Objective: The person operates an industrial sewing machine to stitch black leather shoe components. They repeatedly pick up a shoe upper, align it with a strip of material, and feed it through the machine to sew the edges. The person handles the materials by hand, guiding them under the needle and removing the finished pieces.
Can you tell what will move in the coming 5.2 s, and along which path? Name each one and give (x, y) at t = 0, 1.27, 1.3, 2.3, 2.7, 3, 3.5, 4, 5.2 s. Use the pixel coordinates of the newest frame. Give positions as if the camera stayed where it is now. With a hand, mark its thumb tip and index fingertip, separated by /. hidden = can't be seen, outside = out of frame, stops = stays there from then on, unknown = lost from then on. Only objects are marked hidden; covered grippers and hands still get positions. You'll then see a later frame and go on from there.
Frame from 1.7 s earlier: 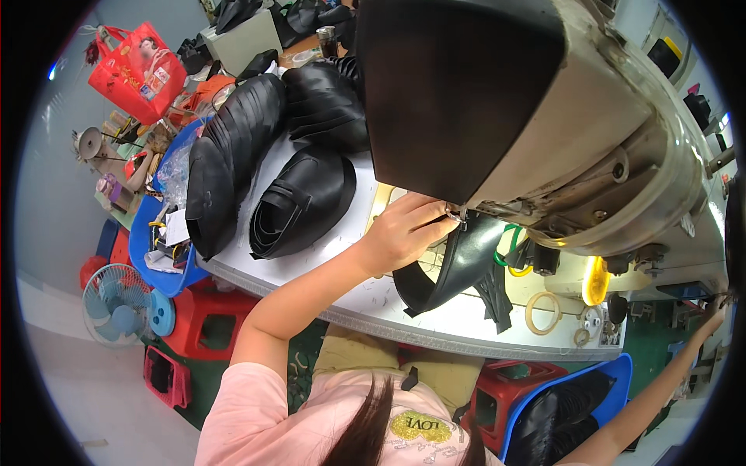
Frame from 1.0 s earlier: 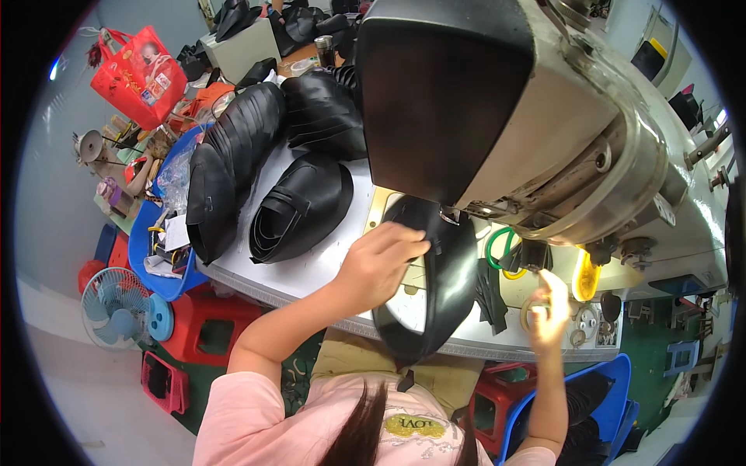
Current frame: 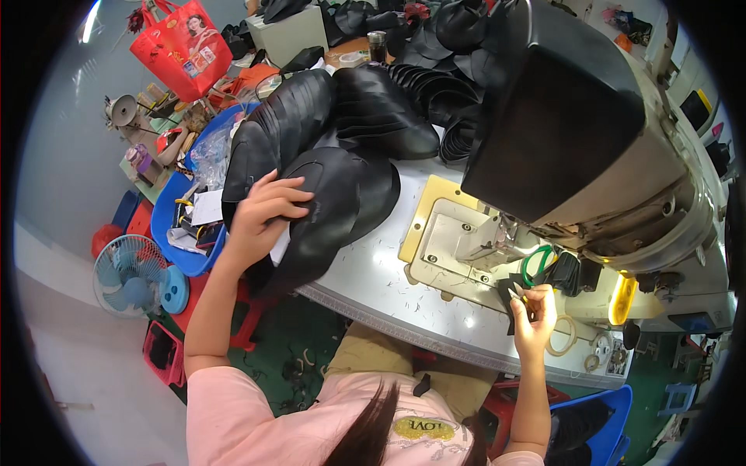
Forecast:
black leather shoe upper: (317, 216) (382, 189) stops
black leather shoe upper: (247, 163) (219, 192) (215, 198) (470, 268) (471, 272) (470, 270) (498, 280) (483, 280) (486, 272)
black leather strap: hidden (516, 301) (516, 301) (453, 349) (450, 338) (448, 338) (455, 287) (456, 239) (448, 225)
thread snips: (521, 299) (529, 305) (529, 305) (490, 326) (483, 318) (485, 319) (539, 291) (535, 287) hidden
left hand: (289, 217)/(302, 217) (190, 222)/(197, 209) (186, 226)/(194, 212) (450, 286)/(459, 295) (458, 296)/(464, 300) (460, 294)/(462, 301) (484, 262)/(484, 261) (500, 220)/(511, 201) (496, 215)/(505, 194)
right hand: (510, 299)/(524, 296) (519, 305)/(530, 303) (518, 304)/(529, 302) (466, 315)/(466, 330) (459, 309)/(457, 325) (467, 314)/(464, 324) (510, 287)/(515, 275) (503, 275)/(511, 264) unknown

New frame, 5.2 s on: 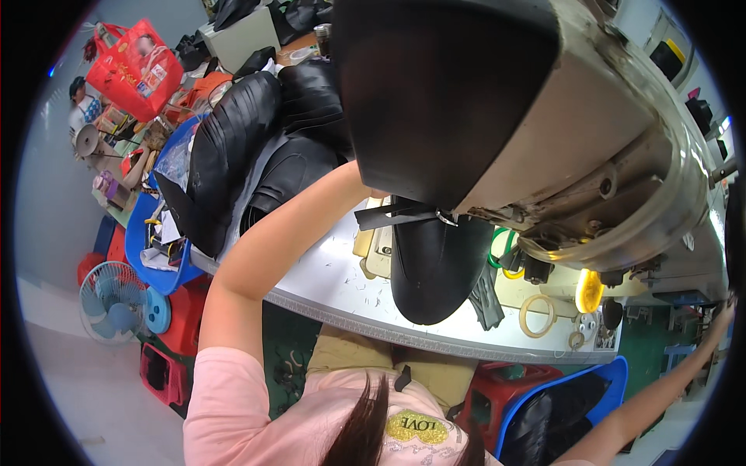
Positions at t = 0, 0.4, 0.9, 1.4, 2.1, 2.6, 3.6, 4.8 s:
black leather shoe upper: (437, 262) (437, 264) (438, 260) (435, 271) (434, 274) (441, 267) (369, 277) (384, 263)
black leather strap: (396, 216) (394, 216) (397, 216) (402, 231) (401, 230) (405, 248) hidden (374, 311)
thread snips: hidden hidden hidden hidden hidden hidden (423, 298) (452, 315)
left hand: (446, 200)/(457, 177) (447, 203)/(458, 182) (450, 209)/(460, 190) (456, 218)/(463, 201) (443, 219)/(455, 206) (447, 235)/(457, 218) (365, 300)/(351, 293) (342, 288)/(386, 281)

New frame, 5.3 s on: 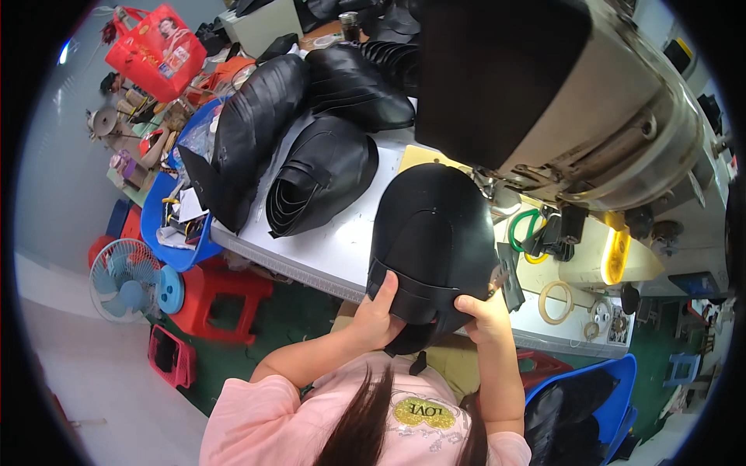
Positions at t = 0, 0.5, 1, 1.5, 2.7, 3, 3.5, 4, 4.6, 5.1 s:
black leather shoe upper: (431, 247) (448, 255) (446, 258) (447, 256) (471, 249) (475, 238) stops
black leather strap: (414, 297) (427, 286) (437, 287) (444, 280) hidden hidden hidden hidden hidden hidden
thread snips: (494, 283) (502, 275) (500, 272) (504, 267) (533, 226) (538, 238) hidden hidden hidden (700, 314)
left hand: (388, 268)/(414, 260) (412, 316)/(424, 308) (425, 302)/(437, 293) (426, 299)/(440, 287) (457, 207)/(473, 201) (459, 196)/(467, 192) (459, 194)/(469, 189) (458, 193)/(467, 189) (457, 193)/(465, 191) (459, 208)/(474, 201)
right hand: (455, 302)/(460, 259) (453, 291)/(464, 256) (454, 292)/(461, 257) (457, 285)/(464, 248) (499, 224)/(515, 204) (514, 234)/(520, 227) unknown

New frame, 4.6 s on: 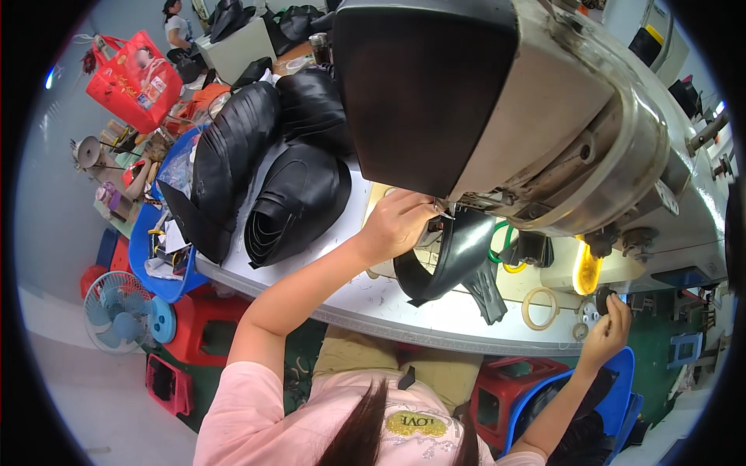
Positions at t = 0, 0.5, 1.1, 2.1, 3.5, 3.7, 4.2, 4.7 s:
black leather shoe upper: (452, 253) (451, 257) (451, 253) (367, 281) (307, 194) stops
thread snips: hidden (693, 302) (720, 294) (420, 264) hidden hidden hidden hidden
left hand: (427, 214)/(433, 211) (428, 229)/(442, 221) (428, 225)/(439, 218) (364, 263)/(369, 250) (181, 251)/(182, 252) (185, 241)/(183, 249) (197, 252)/(176, 259) (196, 254)/(178, 257)
right hand: (611, 314)/(611, 299) (689, 305)/(694, 301) (721, 285)/(721, 283) (413, 271)/(431, 260) (522, 325)/(523, 324) (516, 327)/(517, 322) (472, 341)/(476, 337) (462, 342)/(460, 339)

